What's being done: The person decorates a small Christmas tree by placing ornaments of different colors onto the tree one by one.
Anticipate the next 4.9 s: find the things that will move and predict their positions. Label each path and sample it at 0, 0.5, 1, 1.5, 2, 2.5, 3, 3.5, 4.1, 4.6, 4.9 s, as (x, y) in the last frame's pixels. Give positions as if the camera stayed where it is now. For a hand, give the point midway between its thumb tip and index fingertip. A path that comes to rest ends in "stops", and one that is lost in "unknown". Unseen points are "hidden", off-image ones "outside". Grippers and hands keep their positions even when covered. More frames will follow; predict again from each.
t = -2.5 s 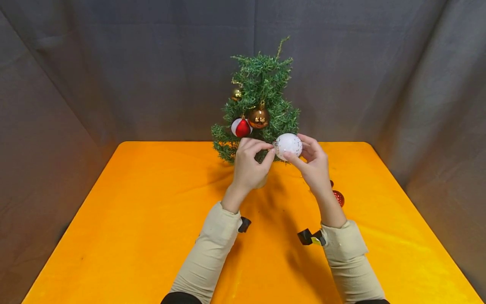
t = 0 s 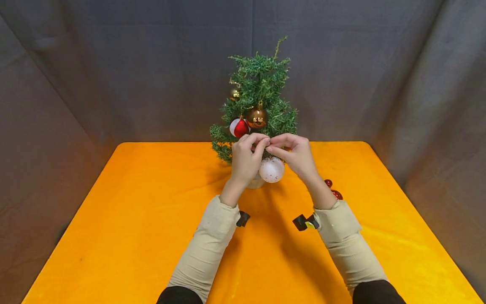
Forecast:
white speckled ball ornament: (271, 170) (269, 169) (268, 169) (269, 168) (271, 162) (271, 157) (270, 156) (271, 157) (271, 159) (271, 160) (270, 164)
left hand: (268, 140) (264, 138) (268, 144) (264, 143) (262, 137) (260, 133) (260, 130) (259, 132) (259, 136) stops
right hand: (268, 145) (269, 142) (270, 140) (270, 142) (271, 136) (269, 131) (269, 131) (270, 131) (270, 135) (267, 141) (267, 144)

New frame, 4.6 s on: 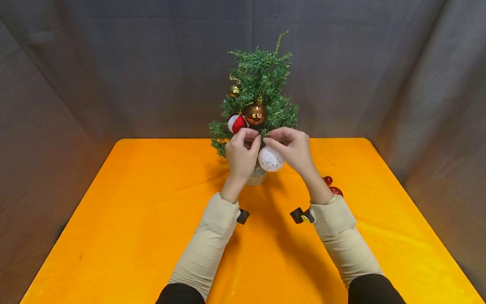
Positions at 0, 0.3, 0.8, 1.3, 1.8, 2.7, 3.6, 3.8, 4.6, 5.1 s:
white speckled ball ornament: (271, 158) (270, 163) (271, 166) (267, 166) (268, 166) (272, 170) stops
left hand: (259, 135) (259, 134) (261, 137) (260, 138) (260, 138) (271, 135) (291, 132) (294, 133) (294, 130) (293, 128)
right hand: (267, 138) (267, 142) (268, 144) (267, 144) (270, 144) (287, 151) (305, 166) (311, 169) (319, 174) (321, 174)

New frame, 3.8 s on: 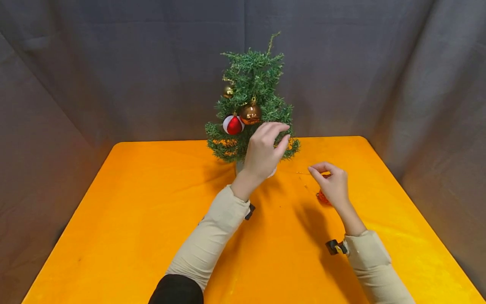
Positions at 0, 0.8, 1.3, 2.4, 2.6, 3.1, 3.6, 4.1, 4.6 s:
right hand: (307, 168) (315, 172) (318, 173) (321, 181) (321, 185) (321, 187) (323, 187) (320, 189) (318, 193)

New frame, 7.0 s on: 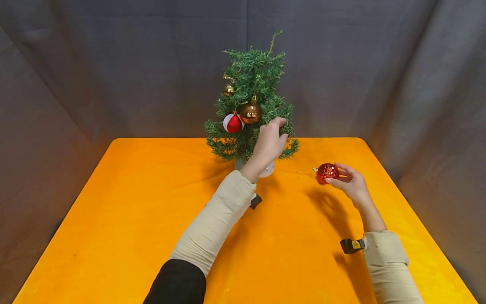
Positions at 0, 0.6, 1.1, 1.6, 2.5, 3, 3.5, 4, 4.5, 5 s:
large red textured ball ornament: (327, 174) (327, 160) (326, 144) (320, 129) (312, 123) (312, 125) (311, 135) (297, 150) stops
right hand: (327, 169) (327, 157) (325, 142) (319, 128) (314, 123) (314, 125) (310, 134) (301, 139) (289, 132) (289, 128)

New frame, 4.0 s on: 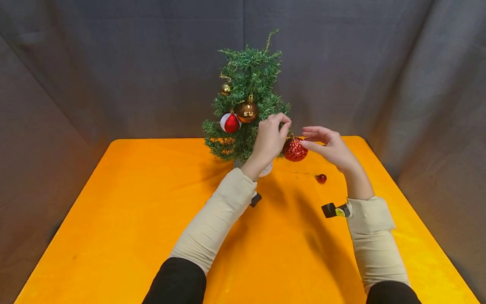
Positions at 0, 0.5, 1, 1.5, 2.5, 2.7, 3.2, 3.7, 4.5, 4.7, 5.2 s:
left hand: (289, 125) (286, 125) (282, 125) (282, 124) (280, 129) (281, 128) (284, 130) (289, 135) (289, 142) (286, 142) (275, 140)
right hand: (299, 138) (287, 130) (287, 127) (286, 122) (286, 127) (286, 128) (289, 126) (296, 128) (306, 136) (309, 139) (316, 144)

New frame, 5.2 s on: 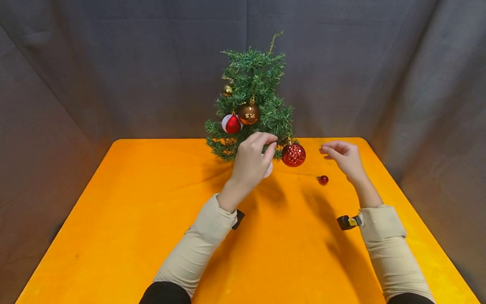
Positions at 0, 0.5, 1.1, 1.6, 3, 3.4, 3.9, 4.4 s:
left hand: (276, 142) (262, 141) (256, 138) (254, 136) (264, 127) stops
right hand: (318, 148) (321, 152) (322, 159) (323, 164) (319, 173) (319, 176) stops

